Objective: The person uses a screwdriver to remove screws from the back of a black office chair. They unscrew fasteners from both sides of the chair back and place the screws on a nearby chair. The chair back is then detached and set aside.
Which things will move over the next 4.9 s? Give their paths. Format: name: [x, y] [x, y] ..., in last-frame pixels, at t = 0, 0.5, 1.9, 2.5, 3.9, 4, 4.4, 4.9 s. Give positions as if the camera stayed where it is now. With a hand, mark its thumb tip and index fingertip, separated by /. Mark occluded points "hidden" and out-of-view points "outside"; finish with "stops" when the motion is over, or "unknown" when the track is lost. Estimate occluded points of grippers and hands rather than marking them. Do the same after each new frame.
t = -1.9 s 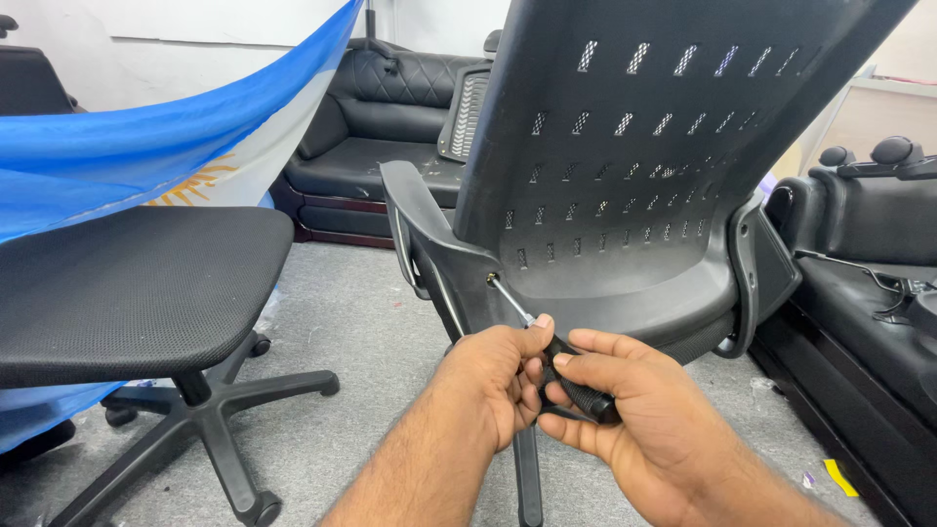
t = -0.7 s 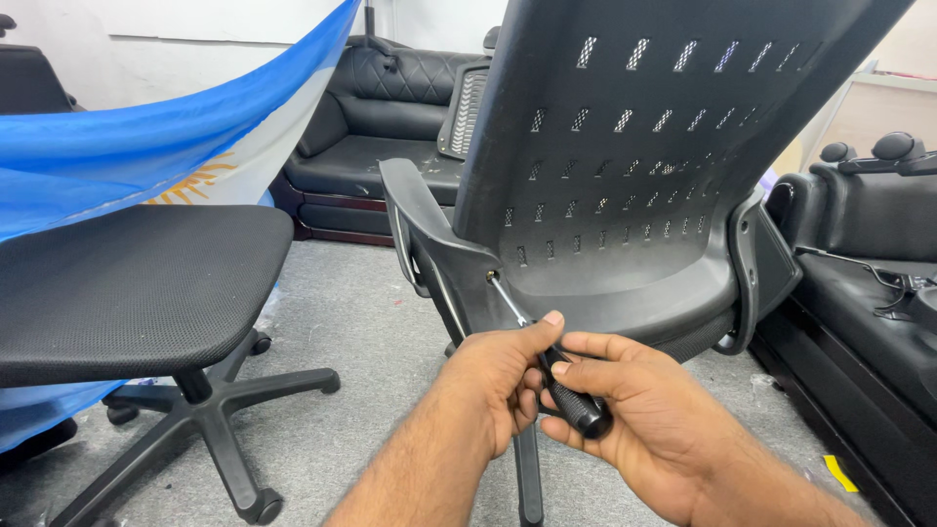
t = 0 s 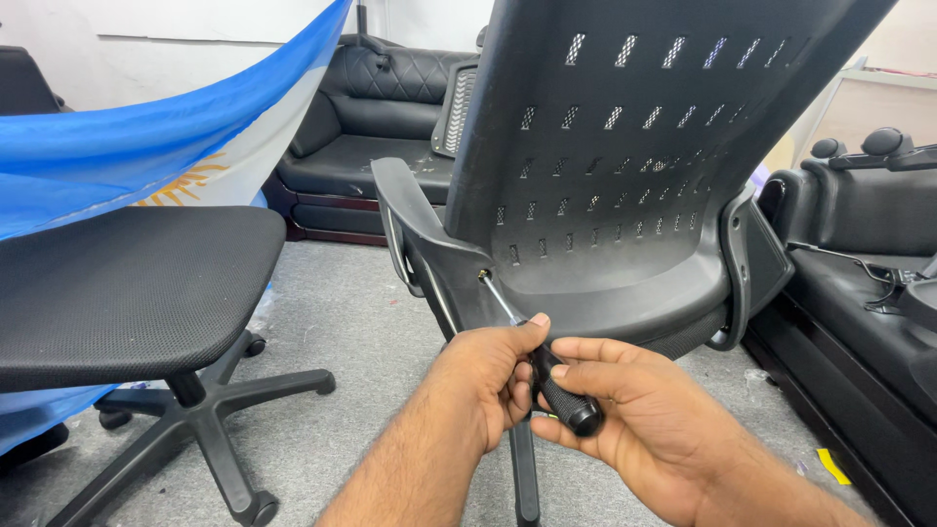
black-handled screwdriver: [543, 360] [545, 360] [540, 341] [539, 336] [547, 337] stops
left hand: [539, 317]/[532, 351] [538, 323]/[534, 354] [517, 284]/[512, 314] [501, 287]/[508, 296] [503, 287]/[508, 298] [503, 287]/[509, 298] [495, 289]/[510, 293] [509, 282]/[512, 296]
right hand: [557, 364]/[535, 352] [559, 367]/[545, 353] [555, 352]/[556, 338] [560, 326]/[533, 340] [569, 325]/[552, 340] [571, 324]/[551, 340] [569, 324]/[552, 341] [565, 325]/[546, 328]

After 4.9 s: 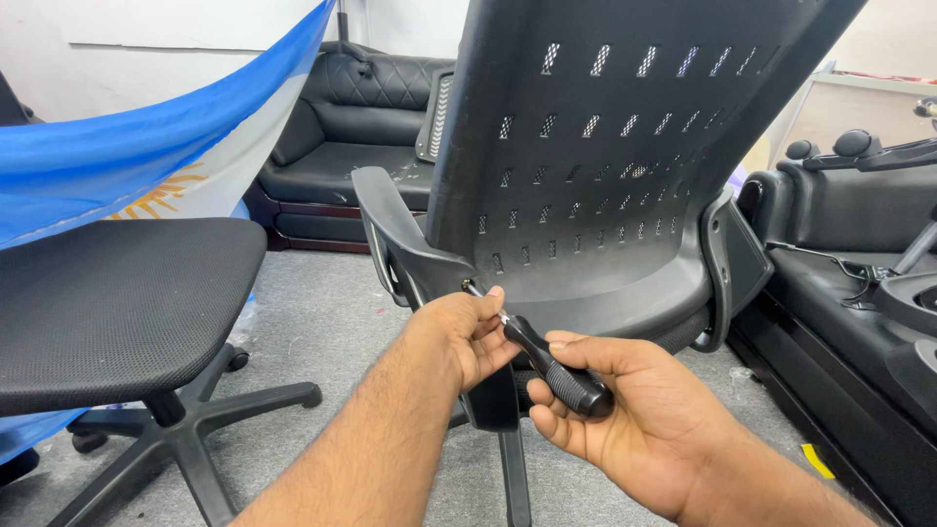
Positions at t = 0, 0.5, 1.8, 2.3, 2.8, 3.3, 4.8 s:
right hand: [556, 338]/[536, 340] [563, 345]/[546, 346] [560, 347]/[537, 342] [555, 358]/[550, 342] [560, 351]/[547, 338] [556, 351]/[551, 337] [570, 364]/[555, 348]

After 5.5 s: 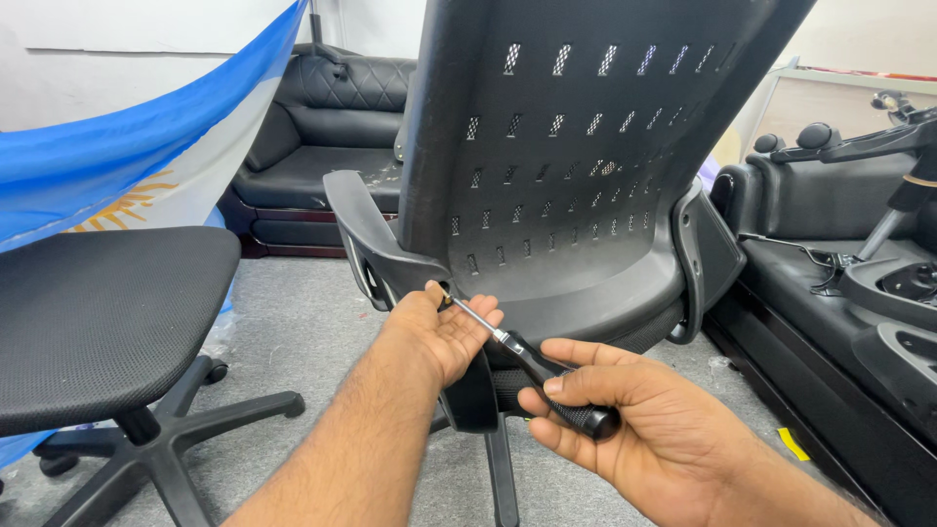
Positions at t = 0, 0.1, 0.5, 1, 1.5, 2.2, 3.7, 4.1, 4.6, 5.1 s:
black-handled screwdriver: [533, 365] [534, 365] [535, 374] [451, 369] [303, 359] [167, 331] [347, 341] [504, 341] [590, 344] [712, 347]
brass screw: [445, 296] [446, 297] [443, 295] [362, 284] [218, 312] [170, 345] [111, 348] stops
black office chair with perforated back: [561, 215] [561, 215] [561, 215] [561, 215] [561, 215] [561, 215] [561, 215] [536, 230] [506, 233] [467, 226]
left hand: [429, 289]/[468, 301] [432, 292]/[468, 298] [434, 294]/[462, 299] [349, 289]/[381, 291] [184, 323]/[219, 329] [107, 364]/[141, 371] [419, 349]/[412, 344] [480, 353]/[369, 318] [431, 351]/[333, 287] [342, 363]/[267, 303]
right hand: [559, 383]/[545, 357] [561, 386]/[548, 359] [568, 398]/[553, 370] [492, 400]/[481, 364] [324, 376]/[331, 353] [175, 337]/[197, 320] [382, 356]/[369, 330] [545, 375]/[530, 341] [629, 376]/[616, 349] [745, 367]/[724, 351]

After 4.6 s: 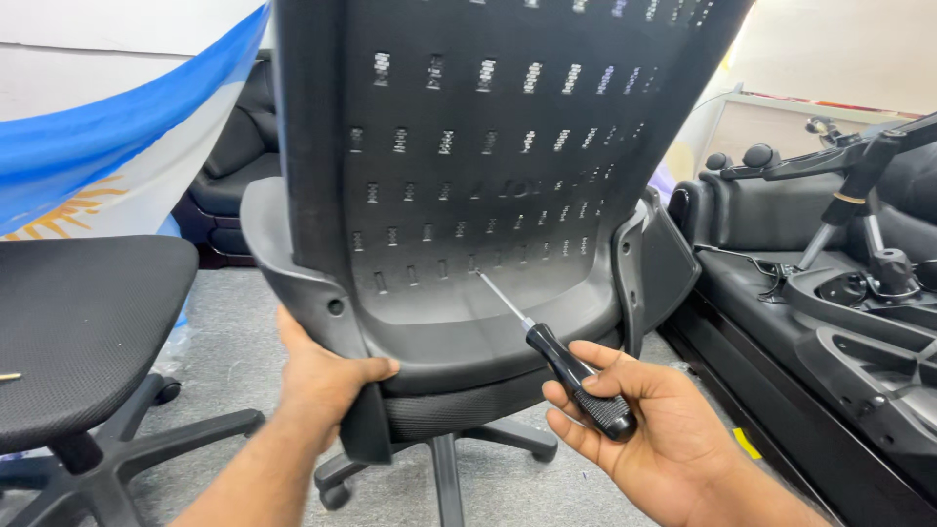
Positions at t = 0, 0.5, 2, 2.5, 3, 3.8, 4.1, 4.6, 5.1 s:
black-handled screwdriver: [553, 351] [670, 351] [664, 356] [663, 356] [647, 351] [649, 350] [639, 359] [630, 360] [640, 360]
black office chair with perforated back: [468, 242] [420, 236] [410, 235] [412, 239] [410, 240] [415, 243] [411, 243] [421, 243] [413, 240]
left hand: [395, 362]/[293, 298] [303, 377]/[223, 316] [565, 357]/[520, 359] [543, 339]/[530, 341] [524, 319]/[534, 341] [492, 327]/[532, 348] [492, 339]/[545, 359] [490, 339]/[547, 355] [488, 339]/[538, 359]
right hand: [589, 382]/[579, 355] [701, 370]/[683, 355] [690, 362]/[669, 352] [684, 359]/[665, 351] [670, 353]/[646, 358] [660, 344]/[642, 351] [651, 359]/[636, 368] [635, 357]/[624, 368] [645, 359]/[637, 368]

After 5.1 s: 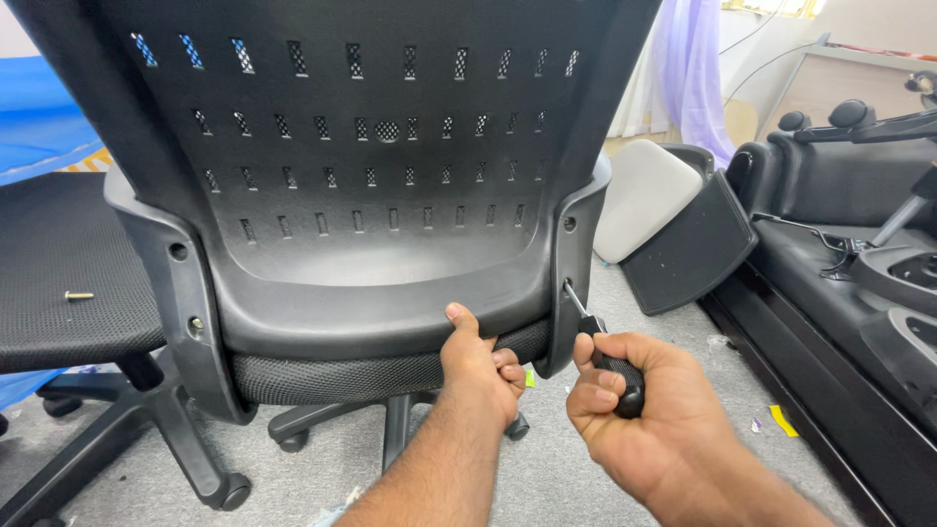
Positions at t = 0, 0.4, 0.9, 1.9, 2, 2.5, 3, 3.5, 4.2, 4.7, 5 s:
black-handled screwdriver: [599, 340] [607, 331] [610, 330] [624, 327] [610, 323] [597, 333] [605, 330] [618, 338] [610, 344] [609, 338] [601, 343]
black office chair with perforated back: [375, 196] [377, 193] [381, 194] [389, 189] [387, 189] [385, 189] [387, 192] [388, 191] [393, 194] [384, 191] [384, 191]
left hand: [448, 307]/[506, 330] [450, 300]/[509, 321] [458, 303]/[505, 331] [461, 299]/[508, 321] [460, 296]/[513, 321] [458, 296]/[504, 320] [461, 299]/[510, 325] [463, 299]/[508, 328] [469, 305]/[512, 331] [496, 299]/[523, 335] [598, 289]/[596, 327]
right hand: [603, 340]/[596, 349] [587, 363]/[587, 355] [626, 321]/[590, 319] [643, 319]/[603, 316] [620, 336]/[614, 333] [589, 370]/[593, 337] [612, 338]/[607, 339] [640, 327]/[613, 331] [600, 357]/[603, 342] [627, 334]/[600, 343] [616, 328]/[597, 329]

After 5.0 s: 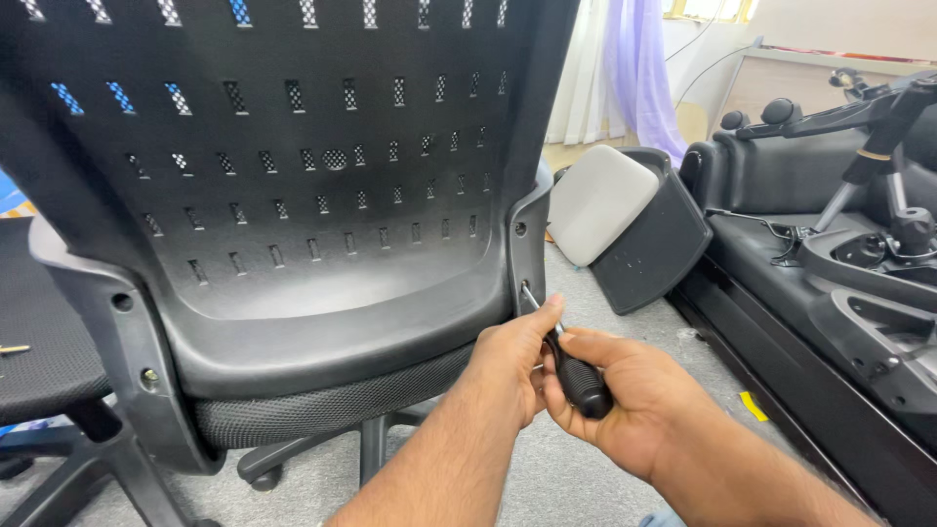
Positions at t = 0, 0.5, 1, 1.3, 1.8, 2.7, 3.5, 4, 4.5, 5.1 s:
left hand: [555, 298]/[558, 336] [540, 300]/[562, 325] [547, 313]/[552, 335] [533, 312]/[547, 331] [564, 308]/[564, 327] [550, 315]/[557, 327] [549, 320]/[560, 331] [561, 299]/[566, 329] [547, 305]/[574, 319] [548, 301]/[566, 317]
right hand: [574, 336]/[557, 338] [586, 349]/[561, 344] [569, 348]/[540, 370] [571, 356]/[539, 366] [565, 329]/[563, 342] [593, 327]/[577, 345] [585, 323]/[565, 343] [579, 338]/[563, 355] [596, 337]/[563, 336] [587, 326]/[564, 337]

